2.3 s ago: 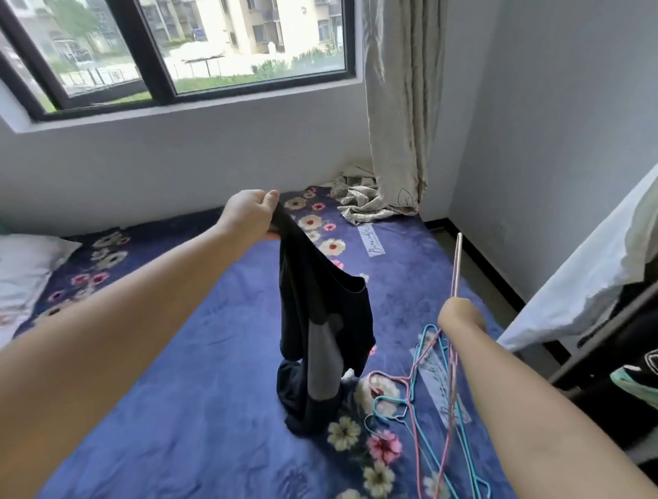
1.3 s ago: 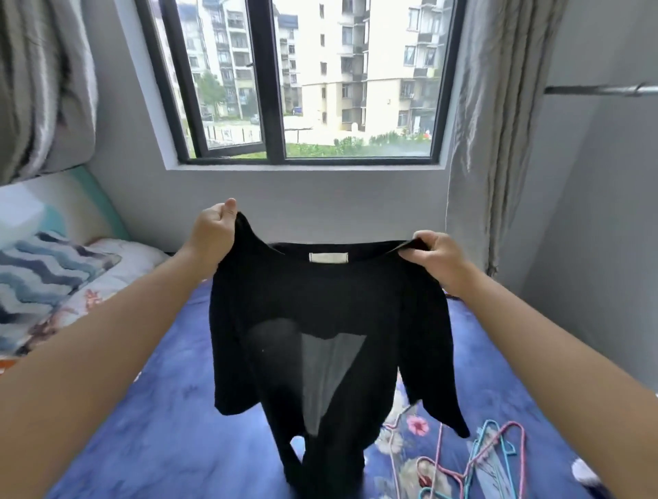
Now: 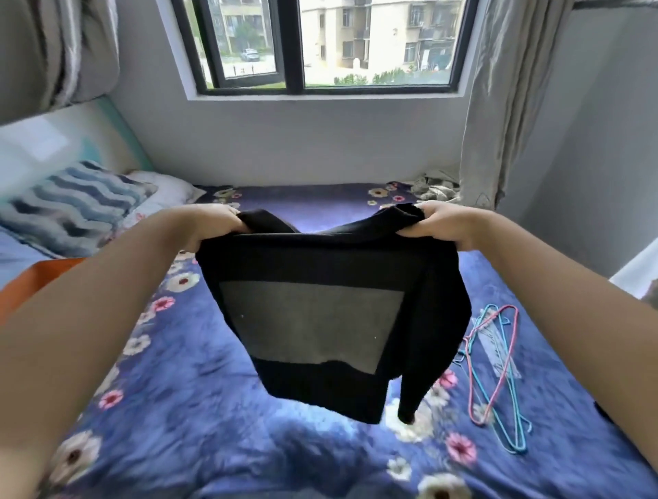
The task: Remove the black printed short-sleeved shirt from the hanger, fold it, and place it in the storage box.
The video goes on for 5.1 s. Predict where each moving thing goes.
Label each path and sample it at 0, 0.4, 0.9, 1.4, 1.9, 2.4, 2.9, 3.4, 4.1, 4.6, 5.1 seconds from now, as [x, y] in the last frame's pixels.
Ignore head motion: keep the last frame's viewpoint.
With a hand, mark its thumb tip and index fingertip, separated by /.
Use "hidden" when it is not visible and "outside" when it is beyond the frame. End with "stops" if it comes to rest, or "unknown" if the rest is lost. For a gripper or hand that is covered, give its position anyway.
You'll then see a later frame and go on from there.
black printed short-sleeved shirt: [327, 314] [276, 382] [251, 332] [272, 314] [286, 335] [286, 341] [284, 341] [286, 344] [286, 345] [286, 342] [281, 339]
left hand: [249, 238]/[255, 242] [195, 243]/[192, 248] [203, 258]/[187, 264] [225, 254]/[223, 260] [246, 281]/[241, 285] [250, 283]/[249, 275] [307, 306]/[304, 301] [306, 310]/[302, 306] [306, 311]/[303, 305] [307, 309]/[303, 305] [277, 309]/[276, 308]
right hand: [394, 235]/[389, 234] [360, 263]/[362, 253] [340, 249]/[334, 254] [335, 251]/[335, 254] [339, 278]/[342, 280] [342, 278]/[350, 278] [353, 295]/[351, 293] [378, 298]/[389, 301] [396, 293]/[400, 299] [380, 292]/[388, 302] [308, 309]/[310, 307]

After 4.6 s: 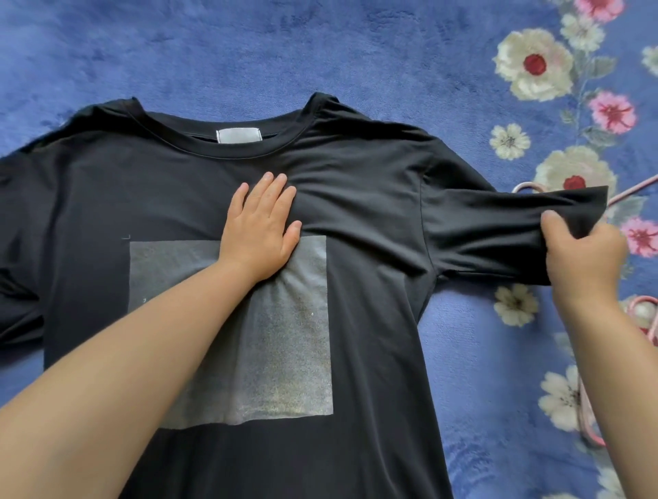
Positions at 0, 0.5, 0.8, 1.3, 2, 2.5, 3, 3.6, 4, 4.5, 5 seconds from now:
black printed short-sleeved shirt: [247, 334] [229, 346] [230, 346] [232, 336] [237, 333] [241, 336] [237, 328] [287, 325] [265, 324] [254, 322] [245, 333]
left hand: [297, 222]/[284, 196] [208, 233]/[208, 214] [213, 248]/[209, 232] [299, 189]/[282, 160] [359, 220]/[340, 179] [312, 270]/[333, 273] [361, 189]/[353, 183] [428, 125]/[419, 136] [390, 143]/[368, 138] [331, 153]/[318, 149] [344, 250]/[341, 256]
right hand: [548, 206]/[542, 222] [308, 261]/[312, 244] [383, 280]/[382, 285] [411, 301]/[425, 271] [460, 215]/[449, 210] [444, 122]/[439, 117] [407, 266]/[426, 270] [438, 291]/[445, 304] [424, 280]/[434, 266] [432, 277]/[429, 285] [413, 207]/[404, 207]

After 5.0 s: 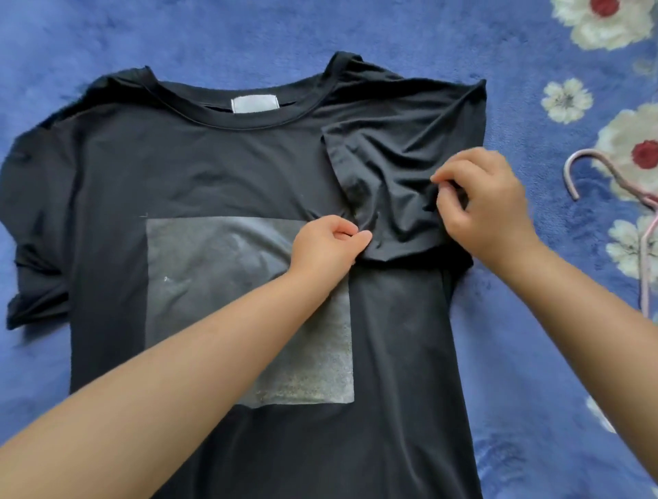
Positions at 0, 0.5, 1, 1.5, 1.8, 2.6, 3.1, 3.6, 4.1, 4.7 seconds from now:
black printed short-sleeved shirt: [262, 314] [248, 312] [248, 310] [256, 309] [261, 306] [265, 313] [237, 320] [210, 308] [190, 308] [228, 315]
left hand: [367, 228]/[363, 234] [337, 231]/[330, 234] [337, 232]/[318, 219] [347, 179]/[309, 148] [333, 97]/[316, 102] [218, 192]/[204, 162] [38, 227]/[41, 257] outside/[32, 216] outside outside
right hand: [446, 178]/[435, 180] [339, 89]/[333, 85] [406, 258]/[411, 199] [452, 245]/[441, 205] [410, 128]/[438, 80] [411, 141]/[438, 99] [151, 216]/[172, 174] [179, 212]/[192, 177] [177, 211]/[193, 177] [180, 202]/[176, 171]

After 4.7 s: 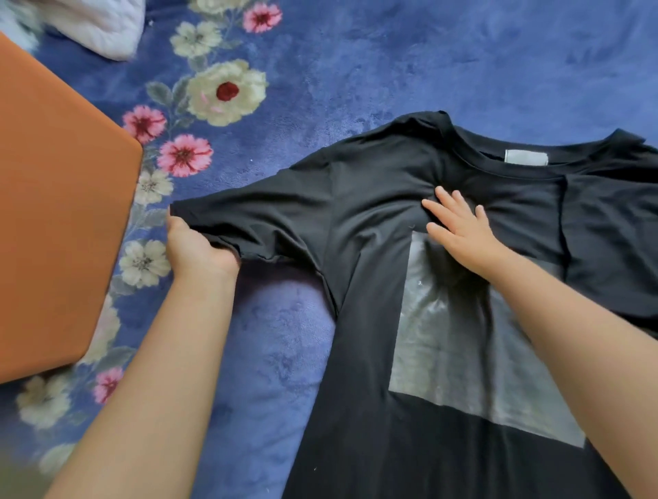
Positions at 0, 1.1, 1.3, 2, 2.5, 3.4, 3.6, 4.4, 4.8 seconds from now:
black printed short-sleeved shirt: [483, 334] [477, 337] [461, 341] [455, 334] [483, 335] [483, 381] [488, 395] [487, 430] [495, 449]
left hand: [187, 205]/[205, 189] [343, 278]/[342, 260] [332, 290]/[336, 286] [324, 285]/[319, 280] [343, 269]/[356, 267] outside outside outside outside
right hand: [426, 222]/[420, 195] [367, 166]/[382, 140] [345, 163]/[354, 160] [347, 129]/[365, 129] [446, 179]/[451, 173] outside outside outside outside

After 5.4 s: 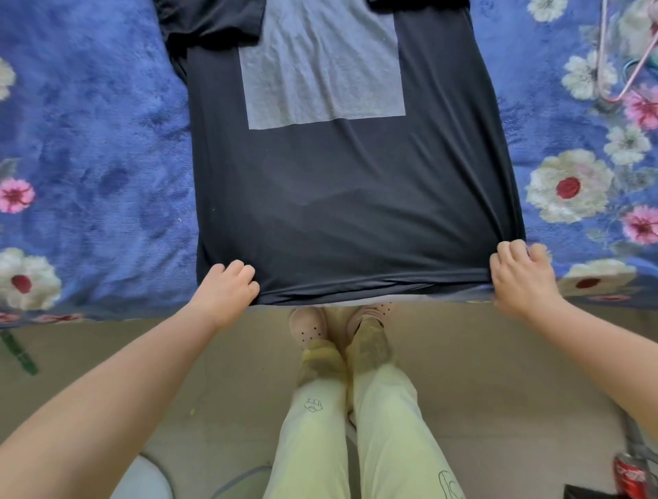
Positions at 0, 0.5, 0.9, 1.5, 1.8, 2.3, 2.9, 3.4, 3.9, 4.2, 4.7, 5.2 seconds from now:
black printed short-sleeved shirt: [339, 118] [340, 105] [334, 111] [338, 77] [332, 34] [327, 26] [329, 49] [329, 30] [326, 31] [330, 30] [343, 23] [338, 15]
left hand: [216, 317]/[233, 304] [226, 253]/[240, 237] [216, 273]/[203, 276] [148, 73]/[158, 92] outside outside outside [243, 6]/outside [332, 141]/[312, 138] [334, 126]/[318, 88] [272, 114]/[259, 102] [202, 122]/[206, 125]
right hand: [517, 288]/[515, 274] [514, 227]/[485, 215] [497, 222]/[517, 236] outside/[483, 10] outside outside outside outside [511, 64]/[493, 75] [518, 79]/[513, 91] [516, 95]/[520, 96] [343, 115]/[342, 105]

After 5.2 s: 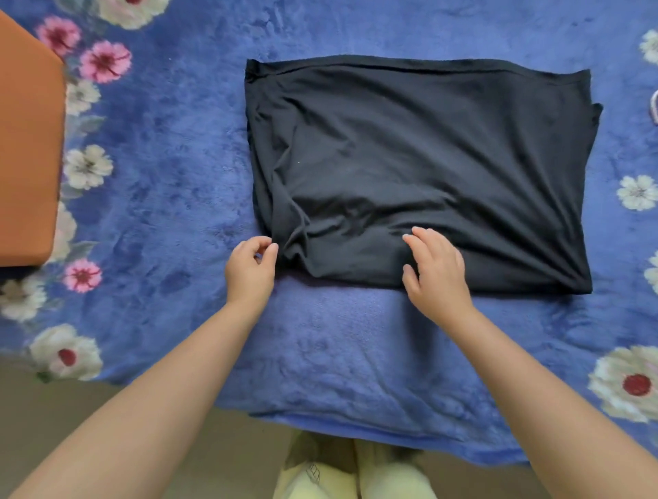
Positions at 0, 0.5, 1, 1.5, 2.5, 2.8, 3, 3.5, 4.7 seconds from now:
black printed short-sleeved shirt: [424, 175] [412, 177] [406, 174] [399, 175] [406, 176] [397, 175] [399, 176] [399, 174] [417, 181]
left hand: [270, 243]/[273, 242] [268, 248]/[265, 242] [274, 250]/[267, 247] [273, 260]/[269, 260] [255, 250]/[245, 244] [248, 151]/[238, 151] [268, 99]/[248, 103] [237, 72]/[234, 87] [381, 180]/[391, 161]
right hand: [410, 265]/[408, 245] [398, 271]/[399, 249] [399, 274]/[401, 245] [395, 273]/[399, 242] [372, 223]/[390, 202] [348, 184]/[370, 156] [341, 188]/[365, 159] [345, 181]/[360, 158] [526, 222]/[564, 211]

